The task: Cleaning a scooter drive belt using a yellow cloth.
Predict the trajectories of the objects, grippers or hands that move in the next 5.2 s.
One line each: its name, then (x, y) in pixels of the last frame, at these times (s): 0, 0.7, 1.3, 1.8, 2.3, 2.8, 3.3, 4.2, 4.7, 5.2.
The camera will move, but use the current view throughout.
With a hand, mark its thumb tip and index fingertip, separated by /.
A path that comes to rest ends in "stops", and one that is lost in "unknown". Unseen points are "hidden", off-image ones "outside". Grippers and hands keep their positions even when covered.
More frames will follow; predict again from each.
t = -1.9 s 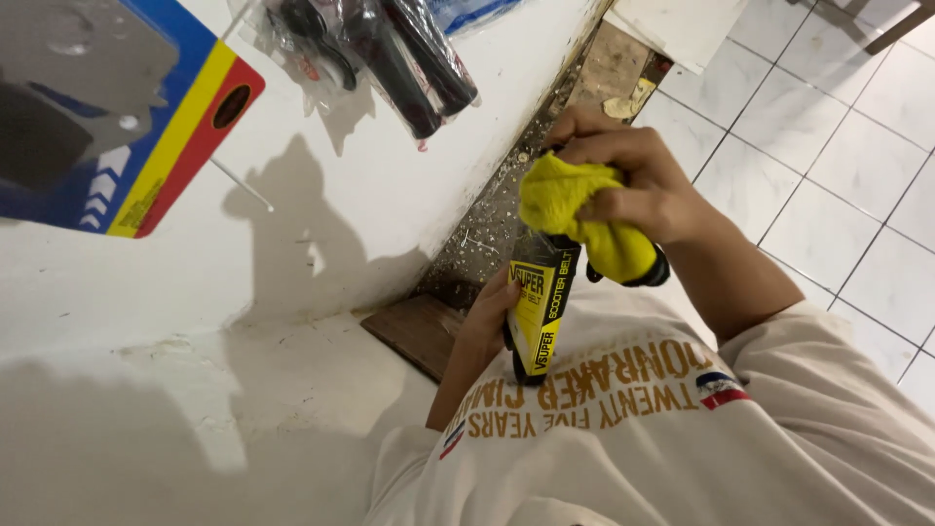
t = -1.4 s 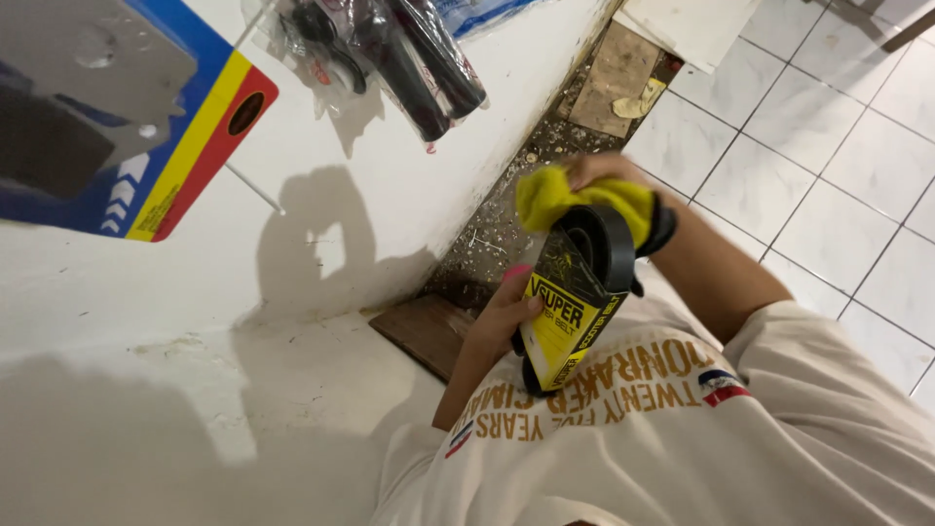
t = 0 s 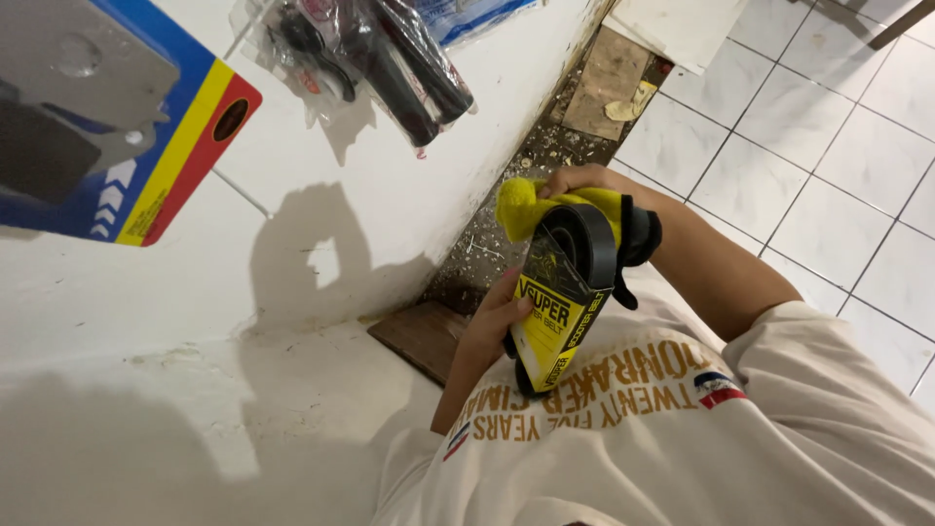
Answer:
scooter drive belt in yellow and black sleeve: (560, 298) (556, 302) (515, 258) (511, 253) (501, 239) (478, 225) (470, 229) (484, 235) (497, 239) (509, 246)
yellow cloth with black edging: (577, 205) (603, 223) (532, 203) (529, 204) (521, 258) (519, 306) (520, 318) (527, 326) (531, 310) (558, 248)
left hand: (528, 301)/(542, 267) (526, 300)/(544, 264) (486, 265)/(516, 265) (482, 257)/(516, 267) (479, 245)/(519, 245) (460, 244)/(495, 233) (451, 234)/(484, 218) (459, 239)/(494, 234) (472, 239)/(501, 235) (501, 258)/(488, 219)
right hand: (556, 198)/(541, 210) (631, 228)/(592, 187) (542, 231)/(539, 175) (544, 240)/(536, 176) (543, 286)/(517, 238) (537, 324)/(502, 300) (543, 333)/(503, 310) (548, 342)/(509, 318) (550, 329)/(515, 291) (584, 272)/(554, 217)

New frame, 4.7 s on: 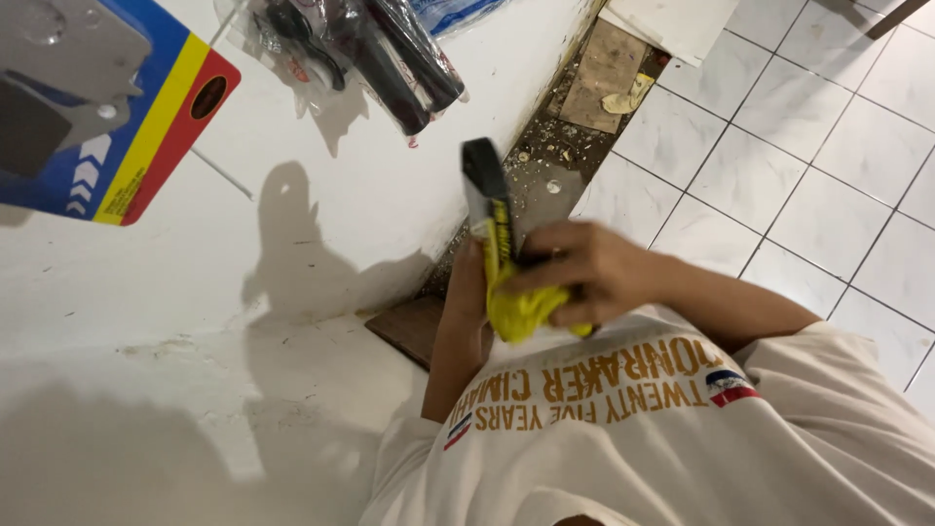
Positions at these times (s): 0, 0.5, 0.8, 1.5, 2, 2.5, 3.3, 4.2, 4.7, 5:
scooter drive belt in yellow and black sleeve: (495, 237) (508, 243) (518, 253) (497, 252) (517, 263) (505, 256) (523, 263) (518, 252) stops
yellow cloth with black edging: (529, 307) (555, 244) (538, 277) (553, 234) (569, 231) (575, 231) (582, 225) (598, 213) (602, 212) (580, 209)
left hand: (470, 237)/(500, 232) (499, 255)/(487, 217) (565, 310)/(500, 217) (529, 278)/(461, 210) (532, 285)/(487, 219) (514, 279)/(470, 212) (536, 280)/(512, 221) (527, 276)/(516, 223) (512, 266)/(508, 221) (526, 268)/(513, 220)
right hand: (548, 326)/(513, 288) (582, 269)/(551, 213) (566, 306)/(530, 253) (573, 257)/(552, 210) (560, 229)/(545, 216) (588, 242)/(562, 207) (572, 222)/(550, 206) (589, 214)/(566, 185) (590, 219)/(571, 186) (582, 213)/(557, 176)

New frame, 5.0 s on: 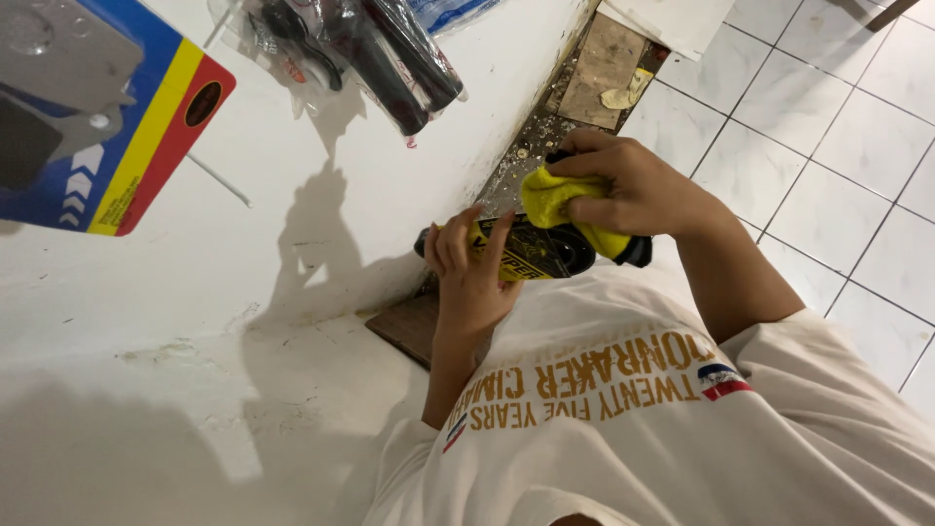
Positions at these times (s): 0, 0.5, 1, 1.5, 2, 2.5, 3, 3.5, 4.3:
scooter drive belt in yellow and black sleeve: (514, 248) (508, 247) (501, 241) (501, 239) (521, 244) (509, 240) (493, 234) (496, 236) (507, 239)
yellow cloth with black edging: (574, 206) (579, 210) (575, 197) (578, 196) (600, 199) (597, 191) (616, 186) (611, 181) (595, 183)
left hand: (521, 266)/(508, 217) (513, 262)/(500, 217) (507, 268)/(489, 210) (505, 264)/(489, 208) (530, 269)/(497, 209) (523, 263)/(491, 210) (506, 255)/(468, 204) (520, 256)/(470, 206) (524, 260)/(482, 203)
right hand: (576, 210)/(551, 173) (582, 217)/(552, 181) (568, 203)/(550, 185) (577, 199)/(561, 187) (601, 203)/(585, 165) (602, 196)/(580, 159) (620, 196)/(595, 156) (615, 189)/(590, 150) (599, 192)/(571, 150)

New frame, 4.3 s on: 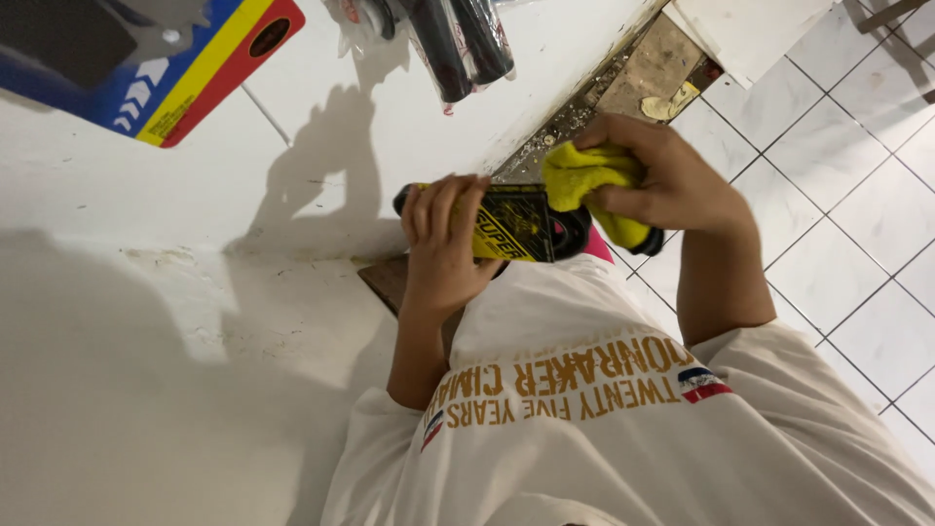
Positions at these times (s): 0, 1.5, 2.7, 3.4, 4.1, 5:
scooter drive belt in yellow and black sleeve: (500, 222) (521, 224) (503, 221) (511, 213) (512, 228) (473, 215)
yellow cloth with black edging: (596, 187) (598, 180) (548, 209) (581, 170) (579, 170) (567, 155)
left hand: (512, 247)/(483, 181) (528, 269)/(485, 175) (528, 259)/(479, 184) (533, 269)/(472, 175) (527, 279)/(472, 181) (417, 226)/(472, 203)
right hand: (598, 197)/(580, 148) (609, 197)/(602, 148) (566, 231)/(564, 184) (601, 179)/(600, 127) (588, 169)/(576, 126) (580, 138)/(577, 102)

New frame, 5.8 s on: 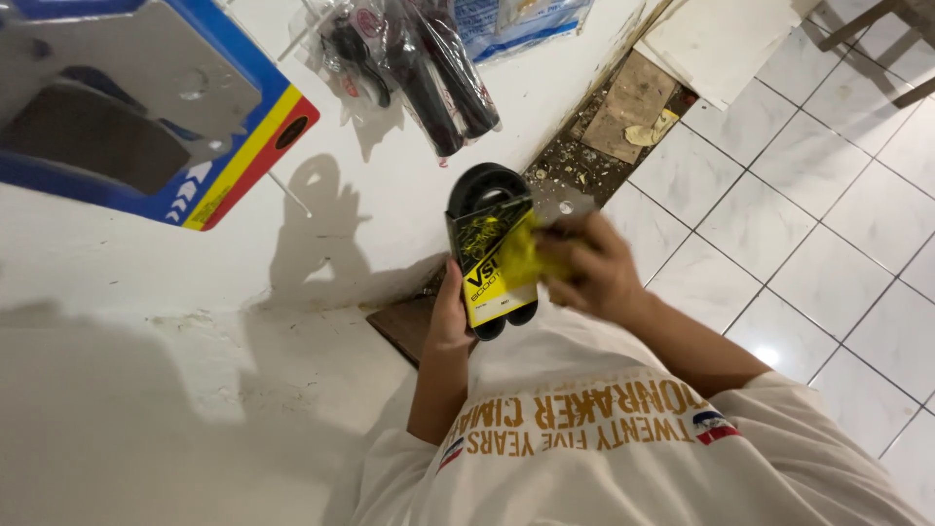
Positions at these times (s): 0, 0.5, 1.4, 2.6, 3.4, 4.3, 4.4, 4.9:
scooter drive belt in yellow and black sleeve: (492, 251) (504, 257) (509, 261) (509, 271) (505, 272) (504, 260) (506, 249) (515, 255)
yellow cloth with black edging: (535, 250) (556, 220) (522, 214) (508, 247) (499, 246) (484, 216) (506, 173) (520, 203)
left hand: (448, 263)/(492, 252) (454, 265)/(499, 255) (473, 277)/(507, 259) (465, 277)/(504, 256) (469, 277)/(498, 255) (465, 272)/(486, 239) (478, 274)/(495, 247) (497, 283)/(507, 268)
right hand: (540, 275)/(544, 242) (558, 239)/(573, 200) (528, 236)/(540, 193) (519, 268)/(516, 231) (511, 269)/(506, 230) (498, 240)/(496, 196) (509, 191)/(516, 150) (524, 224)/(538, 182)

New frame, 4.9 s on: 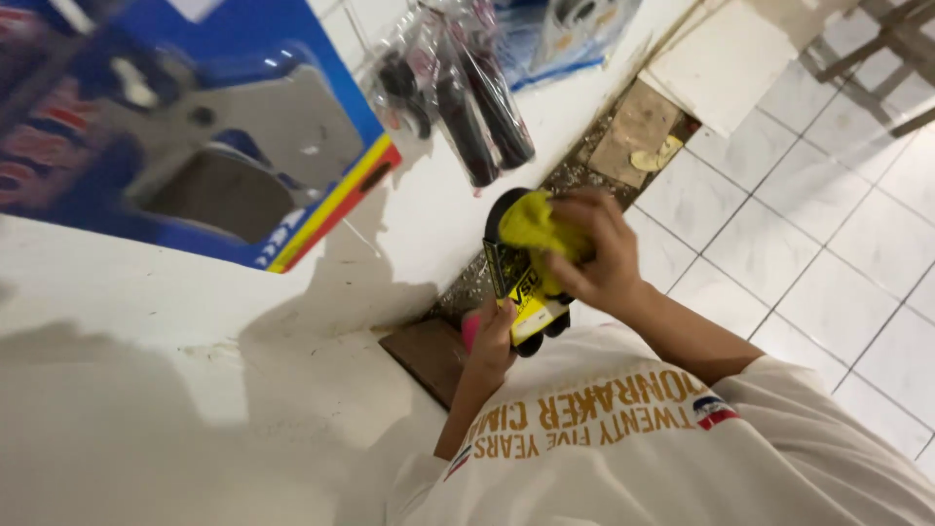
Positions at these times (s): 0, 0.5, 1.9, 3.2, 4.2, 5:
yellow cloth with black edging: (541, 231) (555, 244) (606, 244) (607, 239) (585, 263) (593, 234)
left hand: (508, 304)/(516, 288) (524, 302)/(523, 274) (511, 309)/(527, 286) (501, 310)/(518, 287) (467, 302)/(513, 286) (487, 295)/(524, 286)
right hand: (545, 251)/(559, 211) (562, 274)/(575, 234) (605, 269)/(613, 232) (612, 253)/(631, 220) (590, 276)/(604, 243) (592, 248)/(609, 210)

